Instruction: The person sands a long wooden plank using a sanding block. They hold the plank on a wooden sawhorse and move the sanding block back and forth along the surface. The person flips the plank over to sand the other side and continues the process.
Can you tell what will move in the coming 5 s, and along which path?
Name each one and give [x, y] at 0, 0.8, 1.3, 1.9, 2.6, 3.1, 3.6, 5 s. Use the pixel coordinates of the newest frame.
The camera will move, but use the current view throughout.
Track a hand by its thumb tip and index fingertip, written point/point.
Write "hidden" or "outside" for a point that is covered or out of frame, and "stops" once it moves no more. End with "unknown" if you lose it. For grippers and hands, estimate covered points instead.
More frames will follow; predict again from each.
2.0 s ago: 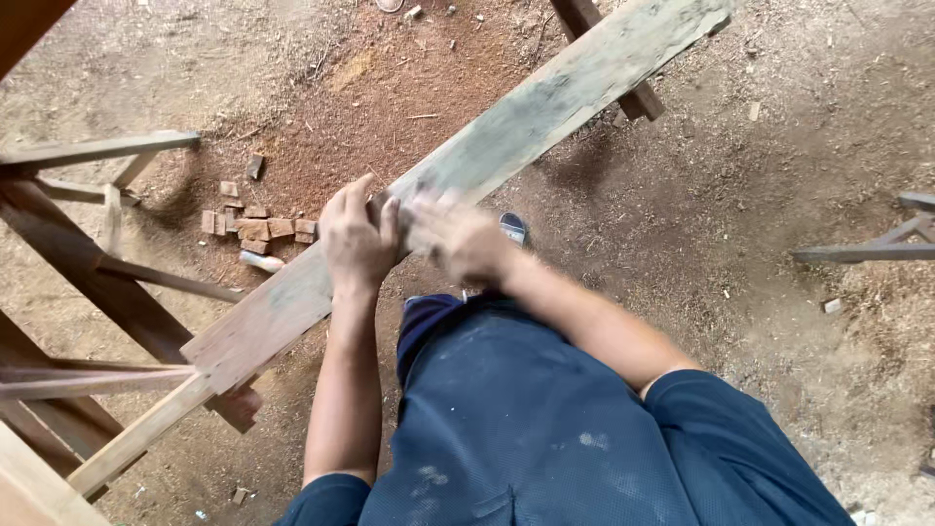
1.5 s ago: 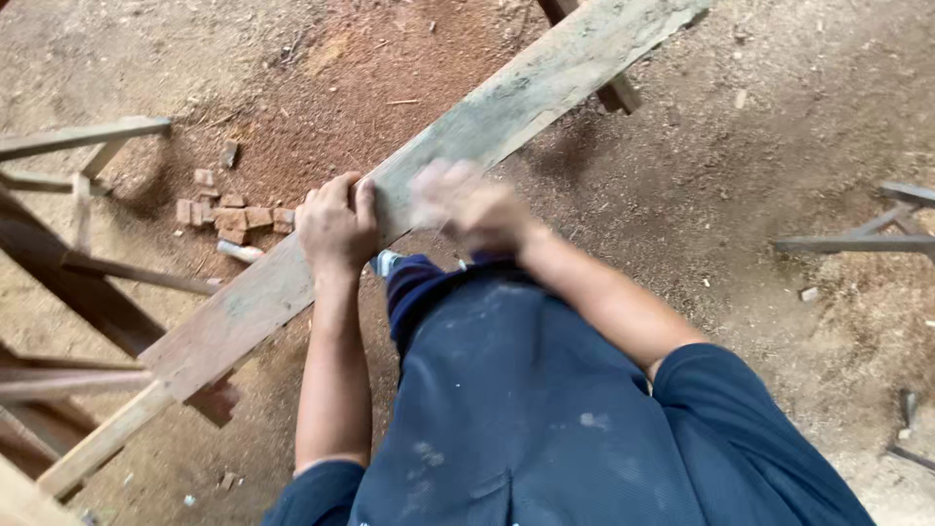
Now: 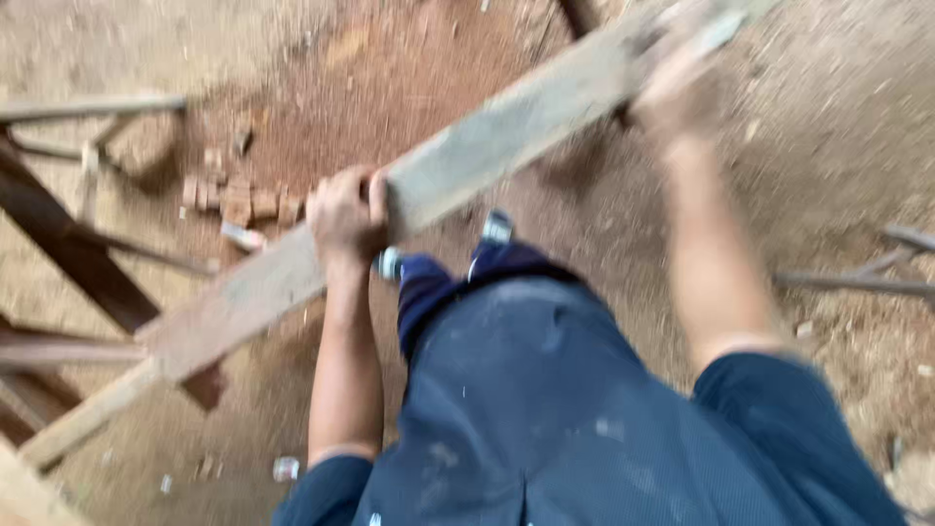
long wooden plank with green stain: [475, 150] [491, 143] [467, 154] [429, 152] [445, 126] [458, 119] [461, 116] [470, 112]
sandpaper sanding block: [687, 32] [634, 62] [578, 85] [431, 160] [325, 236] [302, 257] [299, 239] [327, 215]
left hand: [381, 176]/[375, 176] [404, 190]/[355, 149] [294, 268]/[277, 259] [260, 234]/[252, 238] [306, 291]/[234, 211] [300, 287]/[228, 223] stops
right hand: [553, 103]/[547, 92] [531, 128]/[527, 120] [528, 124]/[527, 120] [426, 178]/[409, 172] [333, 241]/[315, 232] [319, 274]/[299, 263] [313, 258]/[273, 250] [317, 226]/[311, 236]

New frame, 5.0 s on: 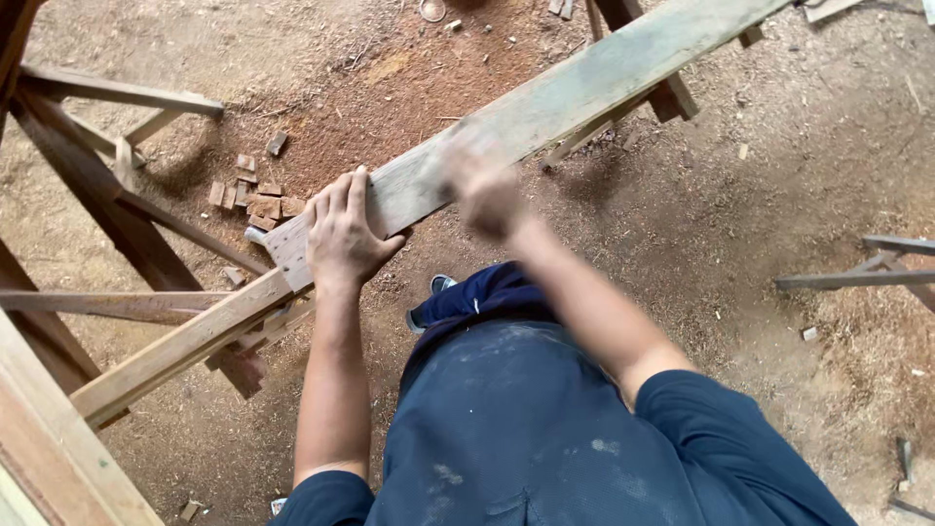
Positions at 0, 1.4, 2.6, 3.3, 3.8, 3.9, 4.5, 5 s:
long wooden plank with green stain: [592, 83] [570, 95] [588, 89] [577, 90] [587, 114] [591, 107] [601, 97] [611, 95]
sandpaper sanding block: [462, 161] [431, 207] [548, 92] [594, 76] [612, 112] [621, 100] [598, 107] [417, 198]
right hand: [450, 170]/[441, 181] [437, 225]/[423, 209] [514, 106]/[516, 100] [592, 85]/[572, 87] [605, 112]/[611, 99] [599, 100]/[609, 92] [576, 113]/[579, 108] [410, 202]/[414, 182]

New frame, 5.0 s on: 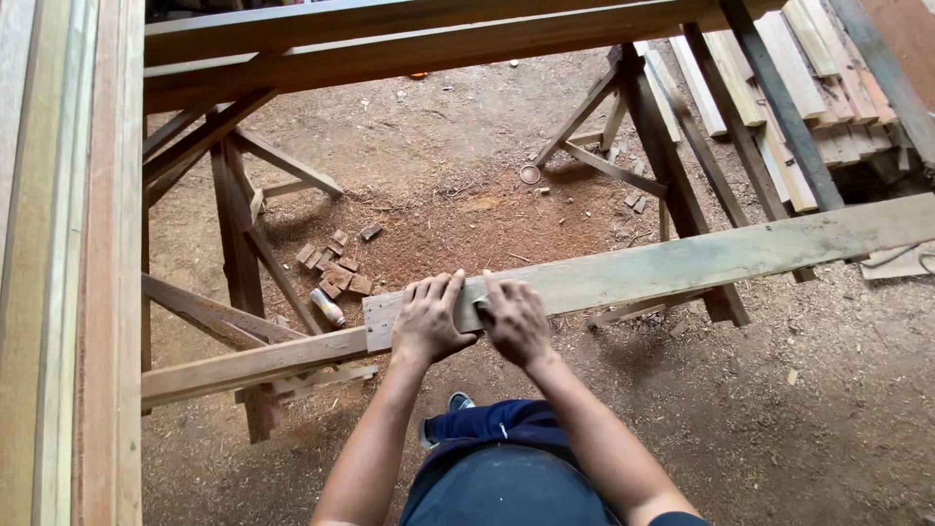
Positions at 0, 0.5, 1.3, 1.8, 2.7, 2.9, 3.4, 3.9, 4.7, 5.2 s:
long wooden plank with green stain: [679, 264] [676, 267] [665, 264] [666, 267] [690, 254] [694, 261] [700, 254] [704, 252] [702, 267] [705, 260]
sandpaper sanding block: [494, 304] [487, 301] [475, 306] [464, 308] [528, 290] [574, 284] [542, 289] [491, 299] [401, 307] [426, 300]
left hand: [477, 338]/[456, 269] [481, 331]/[452, 271] [470, 329]/[442, 270] [478, 331]/[458, 272] [539, 311]/[530, 291] [590, 310]/[573, 283] [591, 322]/[539, 280] [552, 315]/[492, 284] [480, 303]/[416, 283] [491, 305]/[436, 282]
right hand: [487, 305]/[494, 290] [508, 300]/[503, 287] [477, 307]/[479, 268] [468, 307]/[468, 266] [576, 248]/[589, 257] [582, 247]/[590, 257] [585, 247]/[589, 253] [584, 249]/[593, 256] [598, 246]/[607, 253] [598, 245]/[605, 253]

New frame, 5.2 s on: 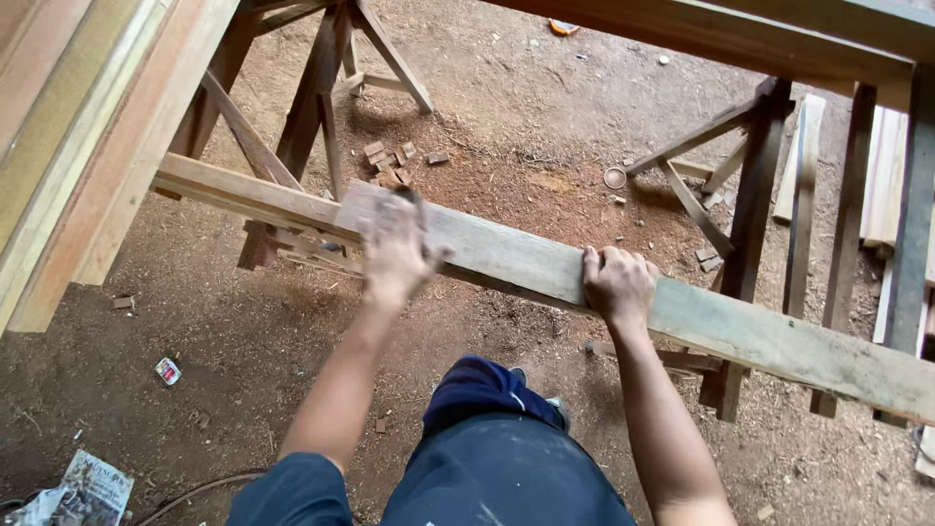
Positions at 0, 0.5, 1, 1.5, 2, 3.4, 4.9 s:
long wooden plank with green stain: [687, 313] [677, 314] [687, 310] [702, 309] [689, 307] [652, 287] [698, 287]
sandpaper sanding block: [400, 212] [389, 200] [382, 192] [354, 207] [373, 209] [487, 242] [506, 260]
left hand: [457, 247]/[419, 202] [454, 224]/[403, 183] [456, 228]/[399, 178] [418, 226]/[356, 194] [443, 233]/[381, 200] [516, 269]/[473, 221] [560, 255]/[496, 247]
right hand: [591, 248]/[597, 262] [589, 250]/[598, 264] [586, 249]/[596, 267] [590, 246]/[597, 256] [583, 247]/[594, 258] [519, 284]/[536, 216] [585, 310]/[567, 249]

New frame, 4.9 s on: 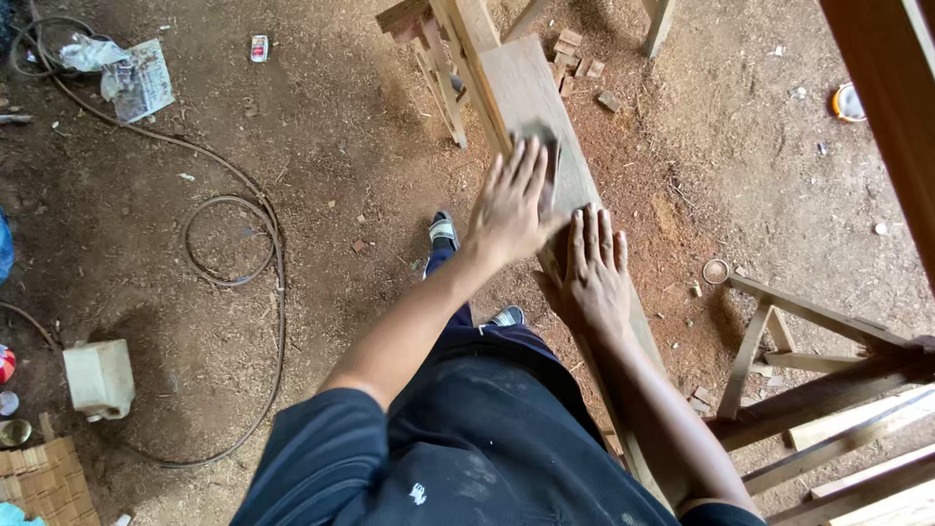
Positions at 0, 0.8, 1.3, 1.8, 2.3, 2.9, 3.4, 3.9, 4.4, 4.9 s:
long wooden plank with green stain: [628, 351] [621, 345] [620, 337] [616, 351] [611, 328] [631, 366] [624, 277] [607, 224] [593, 236] [599, 260]
sandpaper sanding block: [535, 164] [546, 119] [546, 118] [555, 227] hidden hidden hidden [626, 306] [606, 330] [591, 242]
left hand: [574, 209]/[541, 147] [584, 165]/[558, 108] [567, 158]/[554, 117] [565, 296]/[567, 253] [498, 150]/[512, 136] [560, 124]/[597, 54] [561, 74]/[599, 86] [517, 121]/[607, 82] [500, 114]/[595, 106] [509, 138]/[598, 113]
right hand: [537, 270]/[585, 214] [548, 258]/[588, 211] [532, 245]/[583, 180] [550, 249]/[585, 189] [533, 170]/[565, 128] [561, 144]/[609, 122] [582, 170]/[632, 187] [629, 235]/[642, 284] [602, 256]/[654, 325] [540, 172]/[624, 211]

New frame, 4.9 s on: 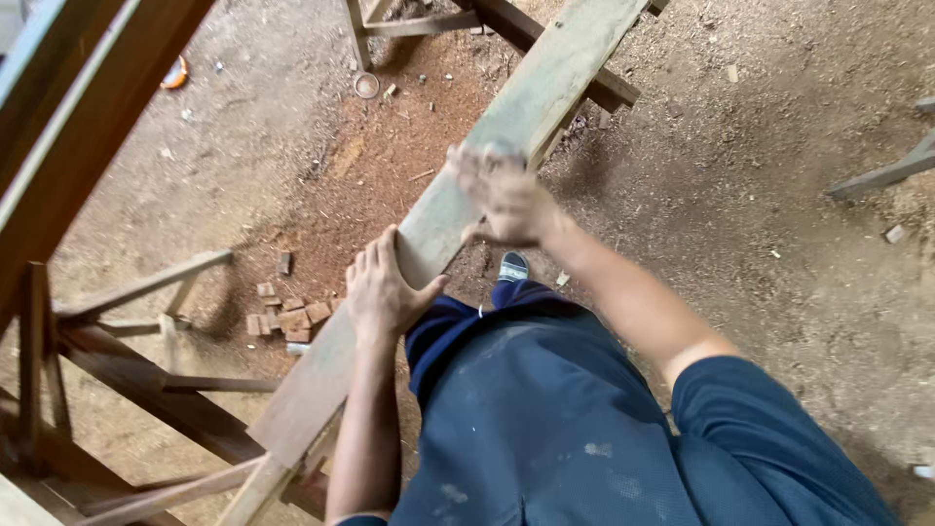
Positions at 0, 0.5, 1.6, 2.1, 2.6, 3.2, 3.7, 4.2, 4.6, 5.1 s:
long wooden plank with green stain: [497, 143] [488, 172] [483, 176] [494, 159] [503, 143] [467, 163] [473, 154] [480, 155] [472, 143] [464, 96]
sandpaper sanding block: [497, 161] [505, 126] [499, 129] [589, 50] [617, 38] [531, 74] [542, 53] [539, 71] [418, 159] [417, 134]
left hand: [447, 280]/[384, 225] [453, 288]/[391, 232] [446, 287]/[385, 227] [451, 284]/[385, 232] [457, 274]/[390, 216] [482, 236]/[411, 180] [485, 221]/[421, 166] [489, 221]/[415, 165] [445, 243]/[355, 204] [460, 200]/[367, 192]
right hand: [469, 239]/[454, 152] [483, 155]/[512, 94] [485, 144]/[487, 119] [530, 64]/outside [556, 76]/outside [492, 121]/[516, 49] [503, 73]/[515, 7] [493, 98]/[519, 38] [417, 218]/[395, 150] [441, 189]/[399, 143]

